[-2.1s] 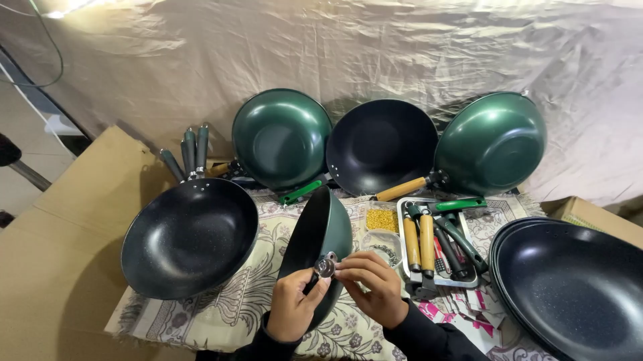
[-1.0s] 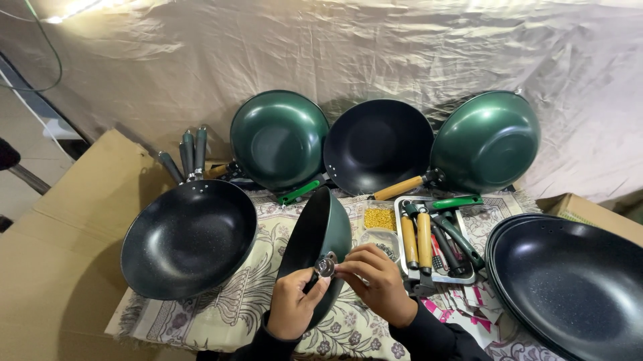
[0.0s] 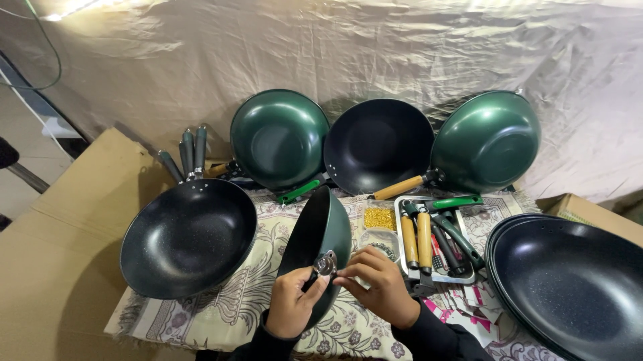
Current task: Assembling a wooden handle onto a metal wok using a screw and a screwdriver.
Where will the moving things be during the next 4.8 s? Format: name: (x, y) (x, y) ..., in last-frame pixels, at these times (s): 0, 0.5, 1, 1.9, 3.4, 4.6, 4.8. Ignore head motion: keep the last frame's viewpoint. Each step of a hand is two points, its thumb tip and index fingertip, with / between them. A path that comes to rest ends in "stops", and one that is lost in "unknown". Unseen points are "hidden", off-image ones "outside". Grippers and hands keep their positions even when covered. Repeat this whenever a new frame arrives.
left hand: (327, 275)/(319, 292) (328, 276)/(327, 284) (327, 275)/(327, 284) (329, 278)/(327, 289) (322, 268)/(317, 283) (323, 271)/(324, 279) (324, 272)/(324, 281)
right hand: (331, 284)/(341, 277) (333, 281)/(334, 264) (335, 277)/(335, 263) (336, 278)/(337, 271) (328, 266)/(338, 267) (333, 265)/(331, 262) (335, 268)/(334, 265)

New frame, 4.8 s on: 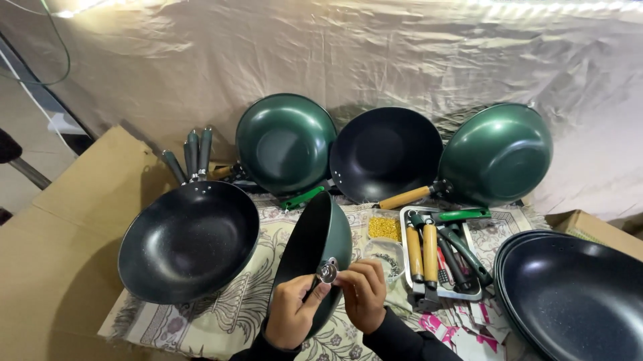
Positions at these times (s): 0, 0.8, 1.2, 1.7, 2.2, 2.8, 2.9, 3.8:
green metal wok: (315, 251) (315, 247) (312, 251) (318, 258) (313, 282) (310, 274) stops
shiny metal handle socket: (328, 272) (320, 265) (324, 267) (323, 269) (325, 253) (320, 245) (321, 248) (322, 252)
left hand: (328, 283)/(327, 292) (320, 275)/(314, 290) (321, 289)/(318, 278) (317, 285)/(315, 278) (319, 269)/(309, 275) (310, 255)/(302, 256) (311, 256)/(302, 260) (304, 260)/(303, 261)
right hand: (339, 280)/(338, 276) (334, 273)/(332, 268) (332, 275)/(336, 273) (347, 267)/(346, 261) (331, 249)/(334, 239) (324, 242)/(334, 237) (324, 243)/(333, 237) (325, 254)/(343, 248)

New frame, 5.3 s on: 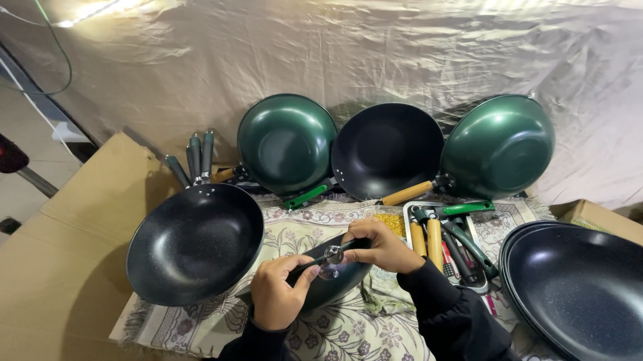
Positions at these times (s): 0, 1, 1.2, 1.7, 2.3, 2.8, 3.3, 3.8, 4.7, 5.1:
shiny metal handle socket: (333, 259) (319, 267) (317, 267) (316, 270) (317, 271) (322, 272) (327, 275) stops
small silver screw: hidden hidden hidden hidden (388, 240) (375, 205) (325, 260) (328, 264) stops
left hand: (317, 267)/(312, 265) (312, 273)/(308, 274) (310, 274)/(305, 275) (309, 276)/(306, 278) (311, 276)/(308, 281) (315, 277)/(308, 280) (318, 282)/(312, 283) (322, 285)/(314, 285) stops
right hand: (340, 257)/(342, 257) (384, 248)/(383, 244) (392, 259)/(387, 257) (376, 254)/(380, 255) (388, 249)/(387, 247) (379, 206)/(374, 206) (326, 260)/(326, 261) (334, 265)/(335, 271) stops

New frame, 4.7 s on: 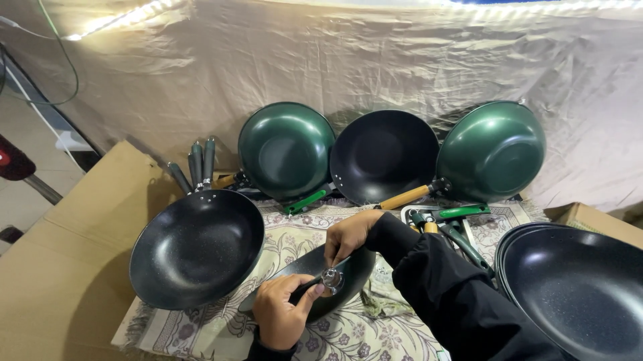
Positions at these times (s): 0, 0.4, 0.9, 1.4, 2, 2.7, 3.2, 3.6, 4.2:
green metal wok: (316, 282) (316, 282) (317, 277) (320, 271) (319, 265) stops
shiny metal handle socket: (332, 280) (329, 278) (326, 270) (337, 279) (332, 288) stops
small silver screw: hidden hidden hidden hidden hidden hidden hidden (350, 265) (339, 274)
left hand: (323, 285)/(316, 286) (322, 282)/(316, 287) (319, 276)/(313, 279) (335, 285)/(332, 283) (331, 298)/(333, 282) (334, 302)/(335, 283) stops
right hand: (334, 269)/(332, 274) (330, 265)/(331, 270) (333, 267)/(333, 262) (339, 270)/(341, 267) (373, 235)/(373, 236) (378, 262)/(374, 265) (378, 257)/(379, 257) (351, 270)/(357, 270) (338, 287)/(342, 285)

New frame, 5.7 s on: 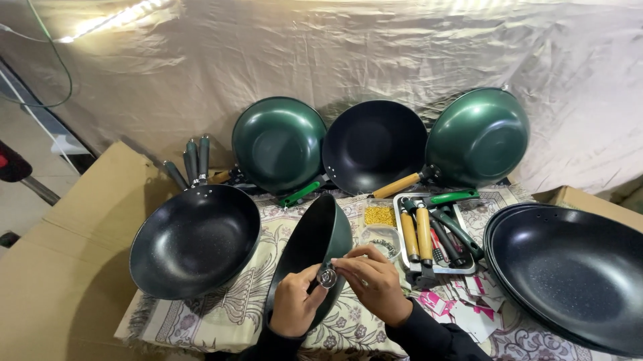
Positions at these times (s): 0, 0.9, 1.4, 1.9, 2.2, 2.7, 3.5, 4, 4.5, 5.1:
shiny metal handle socket: (327, 277) (319, 285) (316, 285) (315, 284) (317, 286) (316, 286) (317, 290) stops
small silver screw: (333, 263) (327, 270) (323, 270) (320, 269) (324, 269) (323, 270) (324, 275) (327, 275) stops
left hand: (328, 285)/(335, 271) (318, 291)/(329, 275) (314, 291)/(324, 277) (314, 290)/(323, 275) (314, 292)/(325, 276) (314, 292)/(326, 275) (316, 295)/(326, 281) (317, 297)/(329, 280) (316, 301)/(329, 281) (318, 298)/(328, 286)
right hand: (336, 270)/(333, 259) (329, 278)/(329, 272) (323, 278)/(326, 272) (323, 277)/(322, 268) (321, 279)/(327, 272) (323, 277)/(324, 270) (325, 283)/(326, 277) stops

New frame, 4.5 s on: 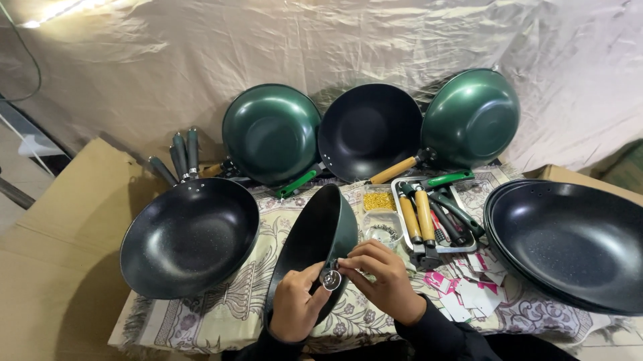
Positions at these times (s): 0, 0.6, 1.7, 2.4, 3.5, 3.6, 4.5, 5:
shiny metal handle socket: (331, 278) (330, 278) (330, 276) (330, 278) (328, 274) (330, 273) (338, 264) (338, 260)
small silver screw: (339, 262) (339, 262) (338, 258) (337, 257) (333, 248) (334, 248) (339, 246) (339, 243)
left hand: (330, 284)/(338, 266) (332, 282)/(338, 271) (331, 281)/(333, 277) (333, 278)/(335, 265) (333, 270)/(333, 262) (335, 272)/(334, 260) (332, 273)/(334, 257) (331, 280)/(327, 256)
right hand: (339, 270)/(340, 262) (339, 270)/(342, 264) (337, 268)/(340, 259) (340, 263)/(337, 258) (338, 253)/(333, 244) (339, 252)/(338, 247) (345, 251)/(344, 245) (344, 249)/(343, 241)

